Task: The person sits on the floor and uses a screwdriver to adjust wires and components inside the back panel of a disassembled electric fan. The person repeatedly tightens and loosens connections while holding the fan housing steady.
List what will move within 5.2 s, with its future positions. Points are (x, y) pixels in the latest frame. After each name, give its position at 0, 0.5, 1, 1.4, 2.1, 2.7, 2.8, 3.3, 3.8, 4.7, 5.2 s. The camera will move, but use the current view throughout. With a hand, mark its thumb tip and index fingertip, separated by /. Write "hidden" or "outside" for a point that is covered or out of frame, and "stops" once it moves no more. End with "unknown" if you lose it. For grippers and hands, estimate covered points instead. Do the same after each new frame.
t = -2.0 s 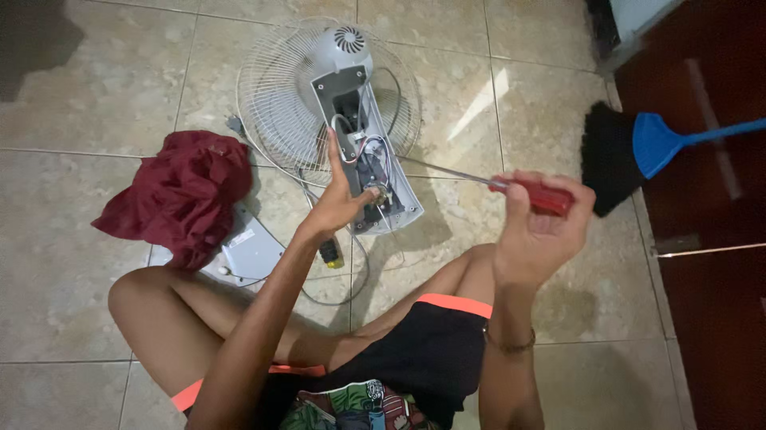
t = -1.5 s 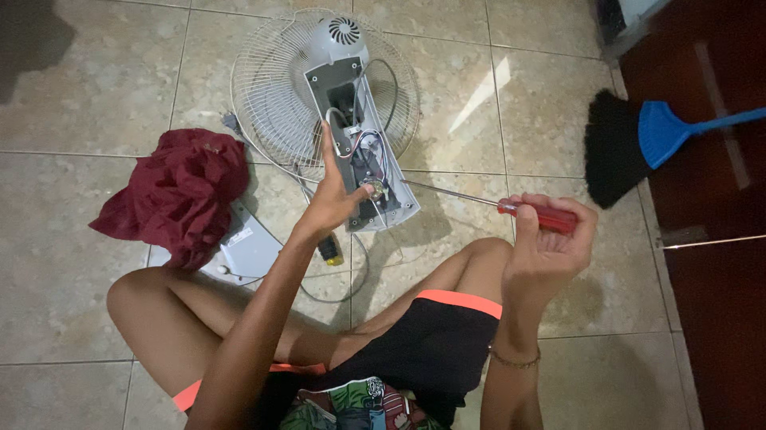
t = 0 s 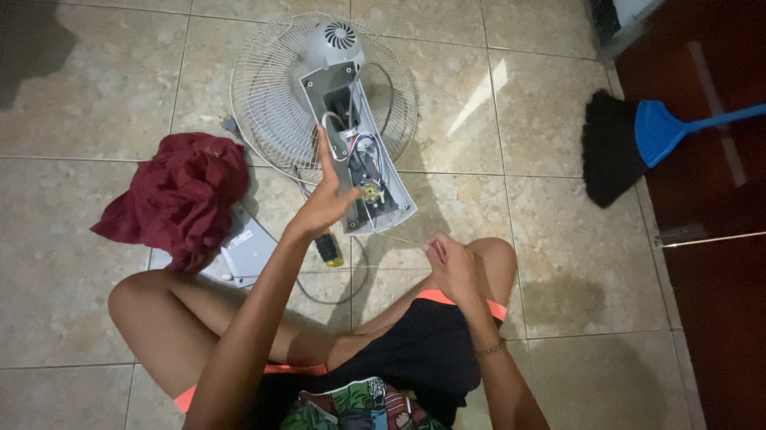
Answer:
red-handled screwdriver: (440, 256) (437, 274) (425, 223) hidden hidden (382, 188) (386, 188) (426, 182) (445, 152) (403, 158) (435, 225)
left hand: (362, 195)/(316, 127) (360, 191)/(317, 124) (355, 187)/(313, 128) (356, 186)/(320, 150) (363, 188)/(353, 161) (364, 187)/(355, 162) (371, 187)/(355, 163) (371, 183)/(358, 161) (365, 188)/(358, 167) stops
right hand: (427, 247)/(432, 246) (417, 264)/(425, 267) (406, 217)/(419, 205) (366, 192)/(387, 187) (366, 190)/(385, 183) (366, 190)/(383, 182) (368, 185)/(381, 173) (421, 137)/(415, 139) (496, 119)/(490, 126) (426, 128)/(427, 137) (412, 224)/(407, 217)

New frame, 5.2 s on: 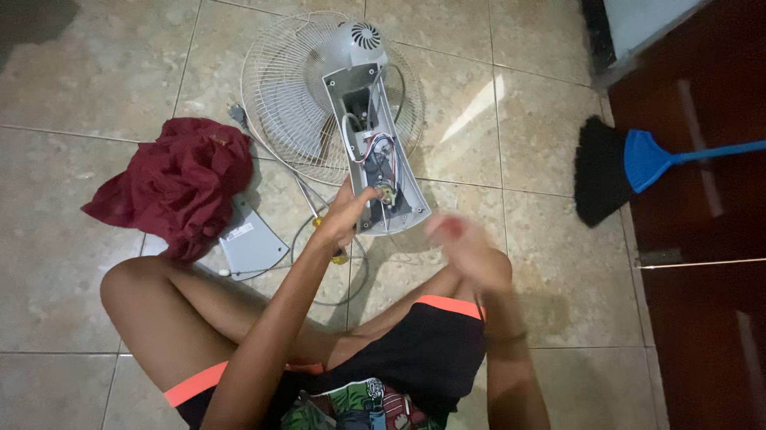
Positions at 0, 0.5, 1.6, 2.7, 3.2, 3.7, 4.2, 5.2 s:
red-handled screwdriver: (456, 235) (434, 252) (424, 254) (417, 259) (419, 262) (417, 259) (416, 253) (426, 256)
left hand: (377, 193)/(372, 171) (377, 191)/(373, 175) (362, 167)/(360, 169) (357, 171)/(361, 173) (358, 165)/(365, 176) (359, 166)/(366, 178) (357, 159)/(364, 170) (358, 190)/(360, 168)
right hand: (433, 232)/(428, 225) (415, 245)/(413, 255) (408, 251)/(409, 260) (402, 255)/(404, 265) (404, 258)/(407, 266) (402, 252)/(405, 264) (403, 246)/(403, 255) (409, 249)/(409, 262)

